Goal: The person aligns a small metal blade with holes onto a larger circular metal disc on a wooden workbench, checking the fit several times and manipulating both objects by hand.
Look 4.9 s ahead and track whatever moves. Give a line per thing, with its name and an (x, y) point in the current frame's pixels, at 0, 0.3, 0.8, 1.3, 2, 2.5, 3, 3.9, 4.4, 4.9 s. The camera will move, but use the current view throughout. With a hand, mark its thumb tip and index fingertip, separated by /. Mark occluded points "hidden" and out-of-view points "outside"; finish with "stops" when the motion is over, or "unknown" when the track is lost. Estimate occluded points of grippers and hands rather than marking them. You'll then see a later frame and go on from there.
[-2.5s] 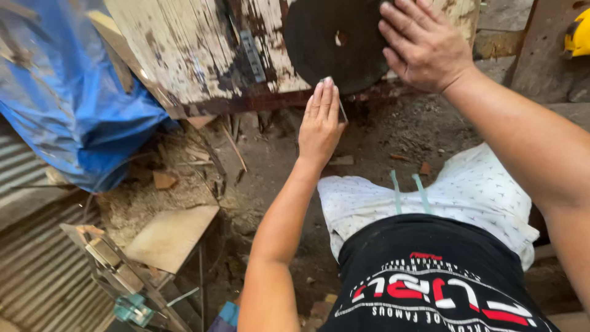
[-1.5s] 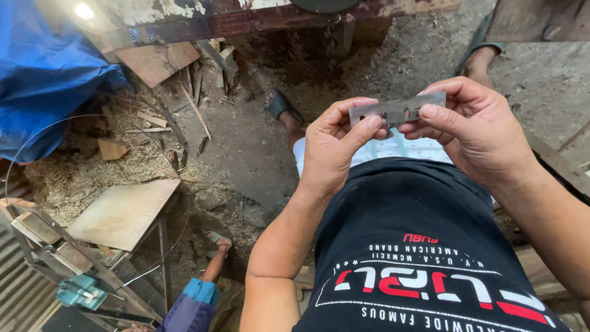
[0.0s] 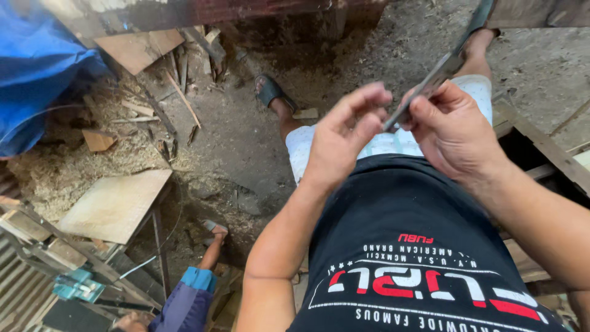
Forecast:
small flat metal blade with holes: (420, 91) (412, 99) (412, 121) (417, 127) outside outside outside outside outside outside
left hand: (387, 130)/(378, 86) (376, 127)/(377, 118) (366, 135)/(373, 127) (368, 144)/(379, 130) (339, 0)/outside outside unknown
right hand: (417, 118)/(409, 115) (431, 103)/(425, 99) (443, 122)/(427, 115) (448, 123)/(438, 109) outside outside outside outside outside outside

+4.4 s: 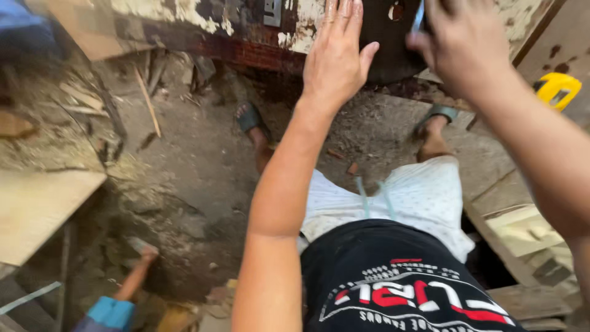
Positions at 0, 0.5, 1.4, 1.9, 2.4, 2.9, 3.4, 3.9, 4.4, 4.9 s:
small flat metal blade with holes: (419, 17) outside (424, 24) (433, 47) (428, 43) (429, 53) (425, 22) (428, 19) (422, 56) (422, 30)
left hand: (374, 52)/(358, 7) (380, 43)/outside (378, 47)/(361, 15) (379, 43)/outside (379, 45)/(358, 2) (382, 50)/(359, 4) (386, 61)/(365, 15) (386, 59)/(360, 14) (386, 42)/(356, 1) (389, 47)/(360, 12)
right hand: (417, 50)/(434, 14) (417, 80)/(435, 29) (411, 61)/(442, 8) (409, 76)/(439, 22) (410, 81)/(438, 29) (415, 88)/(441, 41) (418, 53)/(447, 1) (411, 66)/(436, 19) (416, 71)/(434, 20) (419, 88)/(433, 37)

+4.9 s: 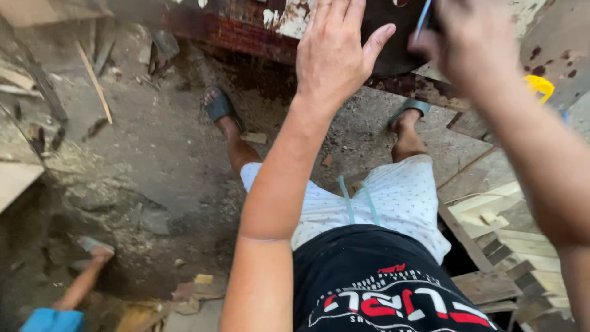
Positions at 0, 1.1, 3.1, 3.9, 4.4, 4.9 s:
small flat metal blade with holes: (423, 17) hidden hidden (418, 55) (413, 60) (408, 64)
left hand: (390, 33)/outside (409, 23)/outside (400, 8)/outside (397, 8)/outside (394, 14)/outside outside
right hand: (414, 81)/(436, 25) (417, 85)/(439, 31) (418, 57)/(451, 5) (420, 82)/(433, 22) (419, 64)/(440, 27) (403, 86)/(424, 28)

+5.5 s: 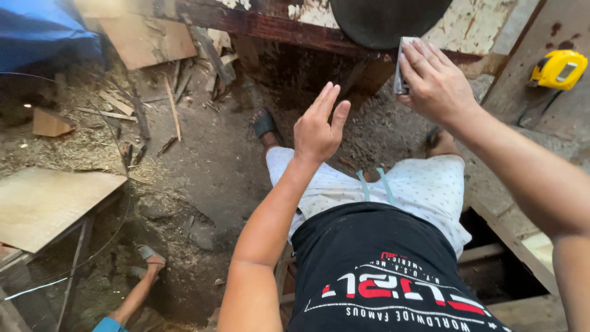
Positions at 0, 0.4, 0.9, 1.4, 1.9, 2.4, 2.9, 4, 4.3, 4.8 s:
small flat metal blade with holes: (403, 66) (416, 115) (413, 140) (397, 135) (405, 112) (381, 118) (402, 141) stops
left hand: (347, 105)/(339, 87) (386, 127)/(383, 104) (384, 142)/(383, 129) (372, 134)/(373, 119) (376, 121)/(387, 101) (376, 137)/(368, 113) (381, 152)/(387, 142) (373, 159)/(374, 134) (367, 156)/(368, 143) (377, 158)/(374, 143)
right hand: (405, 97)/(403, 54) (439, 113)/(422, 110) (444, 139)/(437, 128) (424, 135)/(414, 121) (423, 114)/(417, 102) (402, 123)/(400, 128) (430, 147)/(421, 147) (439, 155)/(437, 137) (442, 150)/(445, 142) (442, 137)/(443, 128)

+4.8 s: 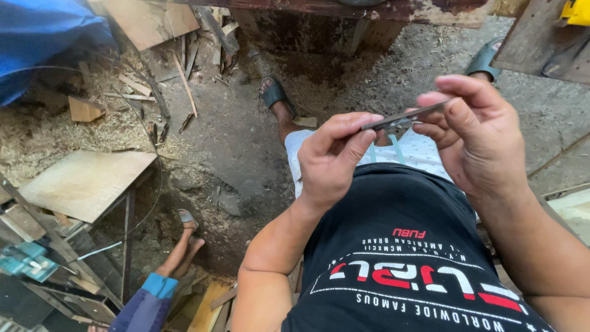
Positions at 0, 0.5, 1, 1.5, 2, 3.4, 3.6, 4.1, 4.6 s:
small flat metal blade with holes: (406, 116) (423, 132) (398, 136) (398, 134) (403, 90) outside outside outside outside
left hand: (370, 138)/(365, 121) (395, 163)/(394, 157) (383, 146)/(379, 116) (376, 143)/(378, 124) (373, 112)/(377, 85) outside outside outside outside
right hand: (453, 104)/(454, 92) (452, 115)/(434, 83) (407, 148)/(399, 135) (435, 132)/(425, 118) (433, 93)/(423, 68) outside outside outside outside

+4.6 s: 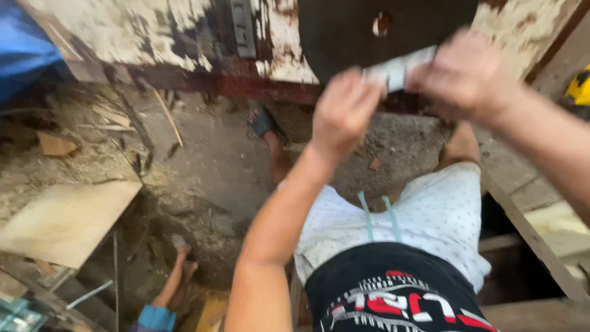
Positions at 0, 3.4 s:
small flat metal blade with holes: (398, 71) (352, 6)
left hand: (385, 93)/(384, 80) (346, 45)/(341, 37)

